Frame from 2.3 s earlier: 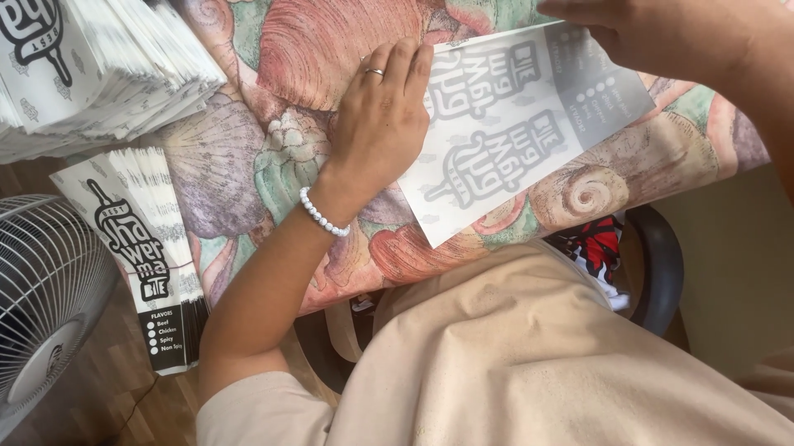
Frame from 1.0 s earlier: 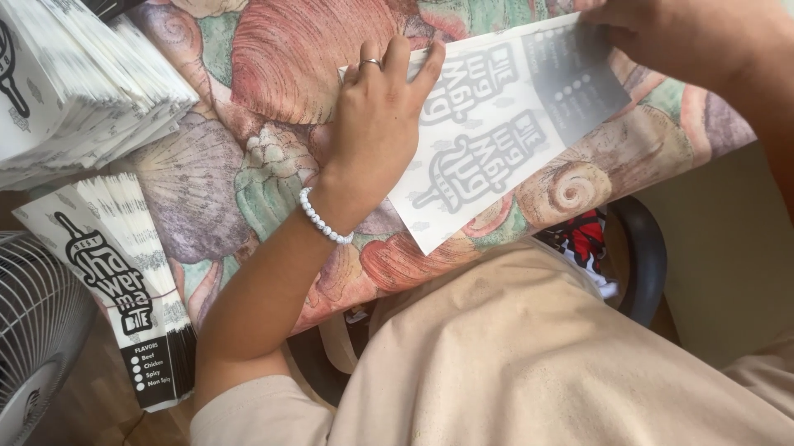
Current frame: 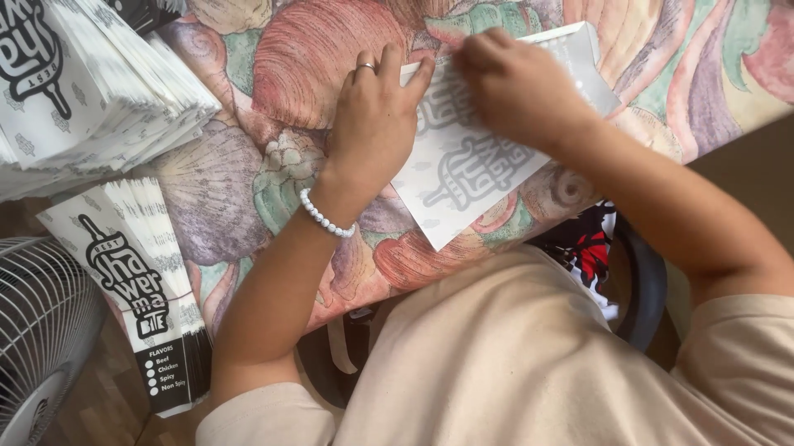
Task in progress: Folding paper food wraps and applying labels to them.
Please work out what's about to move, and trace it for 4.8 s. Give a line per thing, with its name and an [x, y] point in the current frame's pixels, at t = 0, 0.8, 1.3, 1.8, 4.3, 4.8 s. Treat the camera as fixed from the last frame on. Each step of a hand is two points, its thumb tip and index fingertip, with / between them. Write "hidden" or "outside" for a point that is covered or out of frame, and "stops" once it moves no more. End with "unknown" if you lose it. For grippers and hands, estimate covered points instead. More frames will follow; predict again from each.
printed shawarma paper wrap: [486, 131] [482, 128] [482, 131] [595, 39] [545, 98] [548, 98]
left hand: [397, 95]/[427, 56] [387, 93]/[431, 60] [479, 100]/[463, 43] [529, 46]/[528, 30] [429, 101]/[419, 95] [430, 99]/[424, 96]
right hand: [481, 75]/[459, 62] [482, 67]/[470, 60] [567, 44]/[551, 47] [760, 34]/outside unknown

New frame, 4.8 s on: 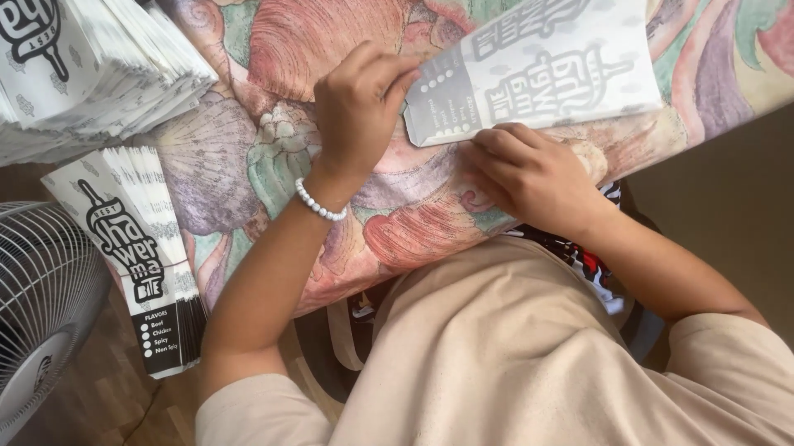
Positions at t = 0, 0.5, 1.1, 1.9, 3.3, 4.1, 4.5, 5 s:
printed shawarma paper wrap: [540, 69] [553, 79] [549, 79] [543, 81] [552, 77] [542, 84] stops
left hand: [421, 70]/[414, 67] [438, 141]/[435, 136] [430, 138]/[431, 137] [423, 141]/[427, 139] [426, 143]/[438, 131] [416, 144]/[462, 127] [423, 141]/[460, 125] [410, 142]/[463, 126]
right hand: [469, 172]/[465, 150] [475, 169]/[469, 157] [474, 135]/[474, 137] [521, 132]/[513, 130] [472, 104]/[457, 85] [646, 33]/[649, 38] [572, 121]/[553, 115] [584, 116]/[580, 111]

